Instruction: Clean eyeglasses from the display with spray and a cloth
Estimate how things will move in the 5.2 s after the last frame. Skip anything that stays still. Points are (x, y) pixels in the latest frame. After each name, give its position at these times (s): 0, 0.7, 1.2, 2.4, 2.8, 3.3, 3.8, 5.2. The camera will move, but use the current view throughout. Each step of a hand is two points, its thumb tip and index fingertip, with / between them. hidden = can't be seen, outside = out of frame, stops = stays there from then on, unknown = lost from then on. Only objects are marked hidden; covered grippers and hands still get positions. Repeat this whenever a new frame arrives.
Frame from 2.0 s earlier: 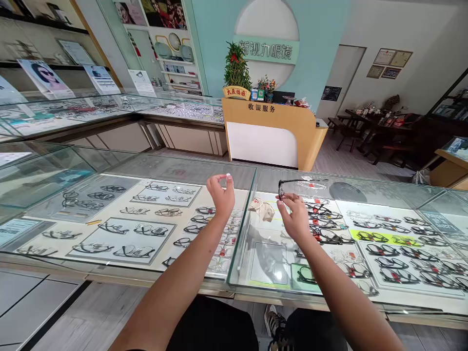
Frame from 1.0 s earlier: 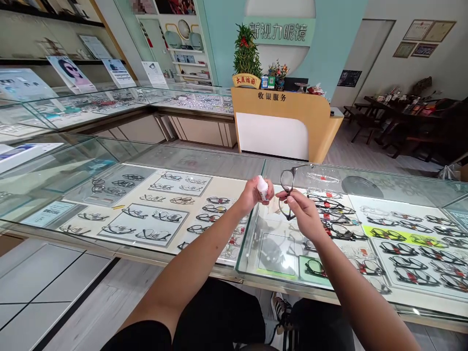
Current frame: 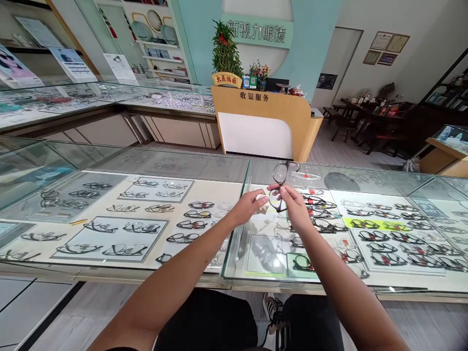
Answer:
small white spray bottle: (260, 200) (224, 176) stops
black-framed eyeglasses: (279, 186) (284, 182) (285, 183) (283, 184) (279, 187) (270, 192) (264, 197) (259, 204)
beige cleaning cloth: (254, 195) (254, 195) (254, 195) (253, 197) (254, 178) (256, 179) (255, 181) (256, 194)
left hand: (269, 197)/(262, 206) (231, 178)/(229, 176) unknown
right hand: (281, 187)/(269, 190) (287, 184)/(276, 185) (287, 183)/(276, 185) (284, 184)/(274, 188) (279, 187)/(269, 192) (271, 193)/(261, 200) (265, 198)/(255, 206) (258, 204)/(250, 212)

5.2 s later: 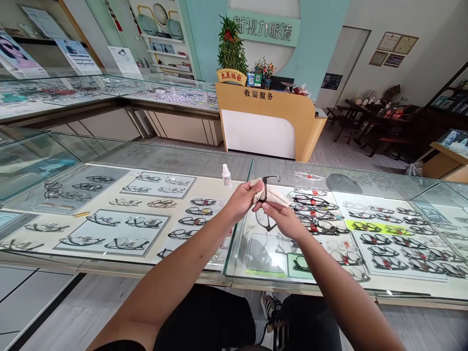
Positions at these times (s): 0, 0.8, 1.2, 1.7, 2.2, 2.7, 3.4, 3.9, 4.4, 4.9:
black-framed eyeglasses: (264, 203) (266, 201) (265, 202) (266, 201) (270, 198) (284, 187) (279, 189) stops
beige cleaning cloth: (268, 193) (270, 191) (270, 194) (270, 193) (275, 185) (273, 202) (278, 207) (279, 208) (275, 213) (278, 209)
left hand: (264, 181)/(260, 196) (262, 182)/(261, 192) (265, 186)/(259, 194) (268, 189)/(261, 194) (260, 177)/(264, 183) (274, 194)/(270, 206) (281, 205)/(280, 198) (274, 194)/(272, 204) (275, 193)/(276, 198) (278, 203)/(277, 197)
right hand: (263, 203)/(254, 211) (267, 200)/(259, 211) (264, 202)/(256, 212) (266, 201)/(258, 211) (273, 196)/(262, 205) (287, 188)/(273, 189) (281, 190)/(267, 192) (283, 189)/(269, 190) (279, 192)/(265, 195) (279, 192)/(266, 193)

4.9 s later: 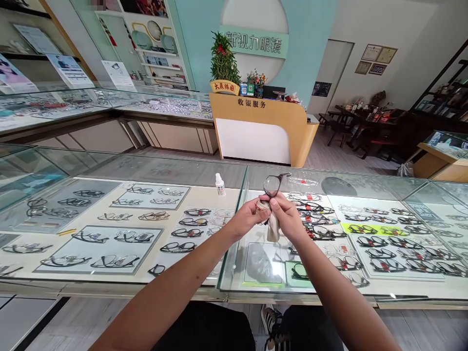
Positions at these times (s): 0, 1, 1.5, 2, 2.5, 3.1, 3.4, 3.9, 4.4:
black-framed eyeglasses: (270, 197) (270, 196) (269, 196) (282, 190) (282, 191) (286, 195) (305, 218) (314, 270) (320, 309)
beige cleaning cloth: (270, 218) (271, 219) (269, 219) (254, 202) (253, 197) (254, 200) (251, 209) (251, 226) (255, 221)
left hand: (271, 211)/(271, 205) (264, 200)/(266, 207) (269, 205)/(269, 204) (256, 192)/(258, 202) (256, 203)/(258, 206) (256, 207)/(261, 207) (250, 217)/(257, 216) (242, 226)/(248, 220) (256, 239)/(257, 236)
right hand: (272, 200)/(259, 201) (271, 200)/(263, 212) (268, 201)/(259, 205) (284, 192)/(272, 190) (286, 192)/(274, 191) (292, 194)/(279, 201) (314, 217)/(296, 231) (322, 269)/(301, 281) (330, 310)/(306, 322)

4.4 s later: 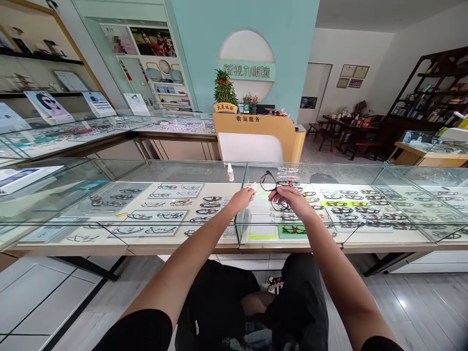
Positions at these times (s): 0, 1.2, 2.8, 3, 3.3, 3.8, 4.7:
black-framed eyeglasses: (274, 191) (261, 204) (262, 198) (260, 199) (266, 195) (272, 198) (267, 210)
beige cleaning cloth: (252, 189) (252, 194) (260, 211) (260, 212) (259, 209) (221, 181) (231, 193)
left hand: (253, 200)/(254, 198) (247, 194)/(250, 192) (257, 211)/(258, 208) (259, 211)/(259, 209) (254, 206)/(255, 204) (227, 182)/(227, 183) (256, 221)/(255, 201)
right hand: (277, 189)/(270, 199) (265, 203)/(260, 209) (264, 198)/(262, 204) (263, 199)/(262, 205) (269, 196)/(268, 200) (275, 195)/(273, 201) (270, 209)/(268, 219)

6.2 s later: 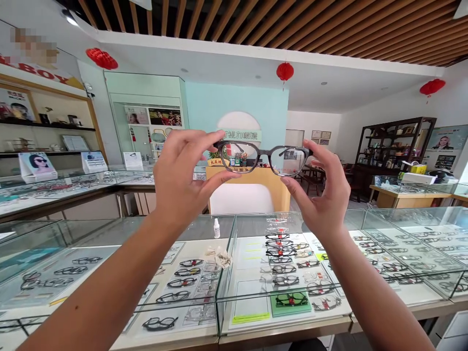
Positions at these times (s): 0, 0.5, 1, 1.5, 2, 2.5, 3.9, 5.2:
black-framed eyeglasses: (264, 158) (272, 161) (272, 159) (262, 164) (260, 198) (253, 216) (254, 223) (257, 227)
left hand: (241, 178)/(226, 134) (251, 182)/(233, 142) (246, 178)/(228, 139) (240, 177)/(226, 149) (248, 208)/(240, 190) (245, 223)/(240, 214) (246, 228)/(241, 218) (246, 227)/(245, 228)
right hand: (287, 179)/(306, 141) (294, 180)/(314, 145) (295, 181)/(315, 143) (286, 186)/(309, 145) (271, 209)/(280, 192) (260, 220)/(266, 211) (265, 219)/(264, 220) (258, 227)/(257, 228)

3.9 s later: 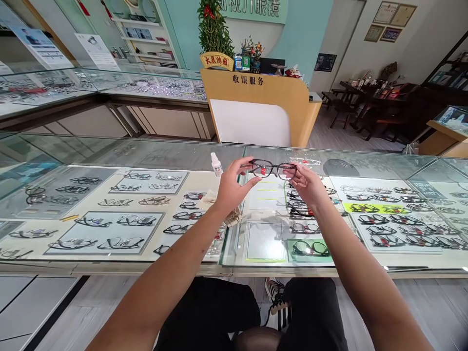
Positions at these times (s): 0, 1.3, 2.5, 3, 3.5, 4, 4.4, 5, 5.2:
black-framed eyeglasses: (274, 170) (279, 176) (256, 157) (308, 160) (305, 167) stops
clear-framed eyeglasses: (305, 161) (305, 161) (305, 161) (305, 161) (305, 161) (307, 160) (304, 159) (281, 150) (262, 166)
left hand: (261, 178)/(253, 159) (262, 176)/(259, 175) (254, 159)/(250, 157) (303, 159)/(301, 159) (303, 166)/(302, 166) (304, 161)/(304, 160) (304, 162)/(302, 160) (286, 152)/(280, 154) (268, 169)/(263, 170)
right hand: (297, 165)/(291, 165) (281, 177)/(278, 178) (286, 177)/(275, 171) (278, 183)/(269, 173) (277, 180)/(266, 172) (264, 187)/(264, 177) (267, 180)/(266, 175) (285, 173)/(287, 181) (284, 178)/(287, 182)

